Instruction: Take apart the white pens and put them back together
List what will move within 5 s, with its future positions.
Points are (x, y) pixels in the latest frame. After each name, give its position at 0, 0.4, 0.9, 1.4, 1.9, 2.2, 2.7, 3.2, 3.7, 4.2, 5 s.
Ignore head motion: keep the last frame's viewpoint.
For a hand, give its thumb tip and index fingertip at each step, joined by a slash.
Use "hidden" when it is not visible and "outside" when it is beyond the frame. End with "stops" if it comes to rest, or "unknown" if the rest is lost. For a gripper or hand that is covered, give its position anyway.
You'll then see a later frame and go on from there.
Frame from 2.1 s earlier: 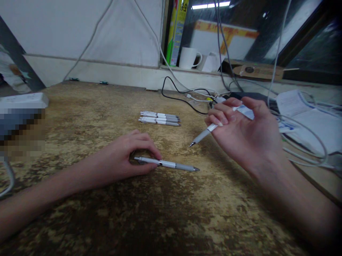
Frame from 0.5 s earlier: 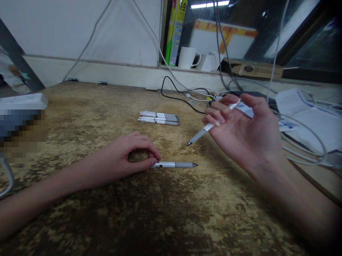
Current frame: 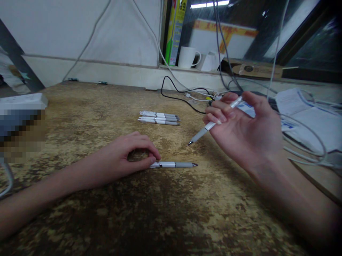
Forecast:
white pen with grey grip: (214, 122) (213, 122) (213, 122) (213, 122) (215, 120) (220, 117) (174, 141) (164, 145) (163, 157) (158, 161) (158, 161)
left hand: (156, 161)/(160, 162) (157, 160)/(160, 161) (156, 159)/(160, 161) (156, 159)/(160, 161) (155, 159)/(159, 162) (156, 158)/(160, 159) (159, 150)/(164, 130) (141, 149)/(141, 145) (138, 157)/(140, 156) (142, 147)/(143, 149) (154, 126)/(155, 125)
right hand: (243, 88)/(245, 99) (241, 87)/(245, 98) (242, 86)/(243, 98) (242, 88)/(245, 97) (246, 84)/(241, 98) (252, 78)/(233, 101) (173, 144)/(167, 140) (178, 141)/(178, 147) (177, 159)/(179, 161) (178, 145)/(183, 155) (183, 127)/(186, 135)

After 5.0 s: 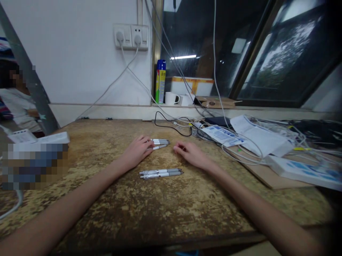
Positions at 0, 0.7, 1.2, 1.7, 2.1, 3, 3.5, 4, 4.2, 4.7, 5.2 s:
white pen with grey grip: (157, 147) (157, 147) (158, 148) (157, 147) (155, 148) (155, 152) (154, 153) (154, 153) (154, 153) (150, 153) (146, 150)
left hand: (155, 149)/(155, 149) (155, 148)/(156, 147) (150, 149)/(152, 148) (149, 147)/(150, 146) (150, 150)/(151, 149) (150, 152)/(151, 153) (151, 153)/(151, 156) (150, 154)/(149, 158) (150, 155)/(150, 158) (147, 154)/(146, 159) (144, 153)/(153, 149)
right hand: (174, 148)/(178, 154) (165, 149)/(164, 153) (164, 149)/(163, 153) (162, 149)/(162, 149) (161, 152)/(161, 150) (160, 154)/(158, 149) (160, 152)/(159, 153) (157, 153)/(157, 155) (157, 153)/(156, 156) (158, 155)/(157, 153) (163, 146)/(162, 145)

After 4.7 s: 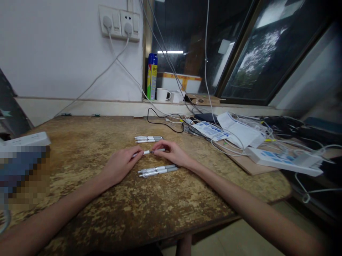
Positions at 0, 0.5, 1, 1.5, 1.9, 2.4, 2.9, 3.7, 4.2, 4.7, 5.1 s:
white pen with grey grip: (148, 152) (143, 150) (141, 149) (143, 150) (136, 147) (136, 148) (136, 148) (136, 148) (136, 149) (137, 149) (145, 151)
left hand: (144, 154)/(142, 158) (141, 153)/(150, 147) (140, 152)/(148, 148) (142, 152)/(149, 146) (139, 148)/(141, 146) (139, 150)/(142, 148) (140, 150)/(142, 148) (140, 151)/(142, 148) (139, 152)/(142, 148) (140, 152)/(143, 149) (144, 155)/(148, 149)
right hand: (155, 153)/(154, 151) (159, 144)/(158, 144) (163, 140)/(161, 143) (159, 144)/(160, 152) (171, 132)/(170, 143) (173, 130)/(174, 145) (163, 141)/(164, 147) (164, 145)/(164, 145) (164, 145)/(164, 145) (164, 143)/(164, 148) (160, 148)/(160, 150)

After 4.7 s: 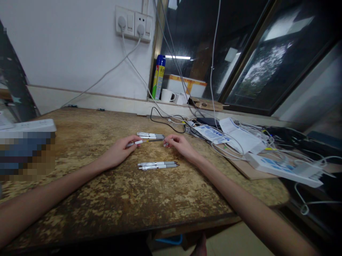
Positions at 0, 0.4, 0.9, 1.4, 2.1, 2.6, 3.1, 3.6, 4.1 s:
white pen with grey grip: (138, 142) (146, 145) (147, 146) (145, 144) stops
left hand: (142, 144)/(144, 143) (145, 148)/(150, 143) (146, 149)/(151, 145) (145, 146)/(149, 143) stops
right hand: (165, 139)/(165, 144) (161, 143)/(161, 145) (160, 143)/(161, 150) (166, 139)/(162, 139) (165, 139)/(162, 138) (150, 138)/(149, 137) (149, 140)/(149, 139) (151, 138)/(149, 140) (151, 139)/(148, 139)

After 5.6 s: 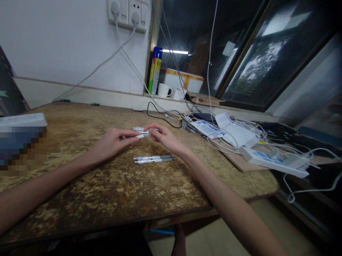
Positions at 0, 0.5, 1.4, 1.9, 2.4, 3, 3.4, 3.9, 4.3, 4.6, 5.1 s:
white pen with grey grip: (142, 136) (131, 132) (166, 129) (166, 128) (170, 125) (170, 125) (172, 124) (145, 137) (149, 152) (152, 153) (153, 156)
left hand: (140, 140)/(144, 136) (133, 128)/(138, 129) (139, 138)/(141, 138) (137, 143)/(138, 144) (137, 144)/(138, 145) (137, 145)/(138, 146) (137, 144)/(139, 144) (143, 141)/(143, 139) (144, 150)/(144, 151) (142, 153)/(144, 152) (144, 153)/(146, 155)
right hand: (148, 131)/(145, 133) (147, 128)/(143, 130) (179, 110)/(174, 119) (181, 112)/(178, 116) (184, 109)/(179, 114) (183, 110)/(179, 113) (184, 108)/(181, 116) (145, 140)/(144, 137) (148, 151)/(148, 151) (153, 140)/(156, 147) (159, 135)/(157, 135)

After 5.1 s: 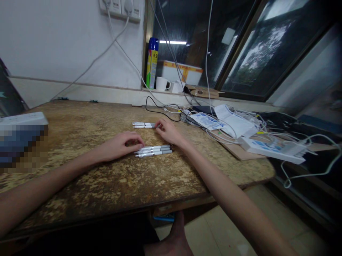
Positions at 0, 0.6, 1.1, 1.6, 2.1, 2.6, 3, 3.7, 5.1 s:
white pen with grey grip: (146, 127) (147, 127) (147, 129) (141, 132) (139, 132) (139, 131) (139, 134) stops
left hand: (144, 146)/(146, 148) (144, 156)/(150, 149) (146, 155)/(149, 149) (137, 135)/(136, 134) (132, 132)/(130, 138) (133, 131)/(131, 139) (134, 133)/(133, 139) (134, 134)/(132, 141) (135, 135)/(132, 142)
right hand: (158, 129)/(156, 129) (158, 130)/(155, 128) (155, 130)/(155, 130) (146, 131)/(144, 132) (144, 132)/(146, 139) (144, 131)/(144, 134) (143, 135)/(145, 134) (142, 136)/(143, 135) (143, 135)/(141, 135)

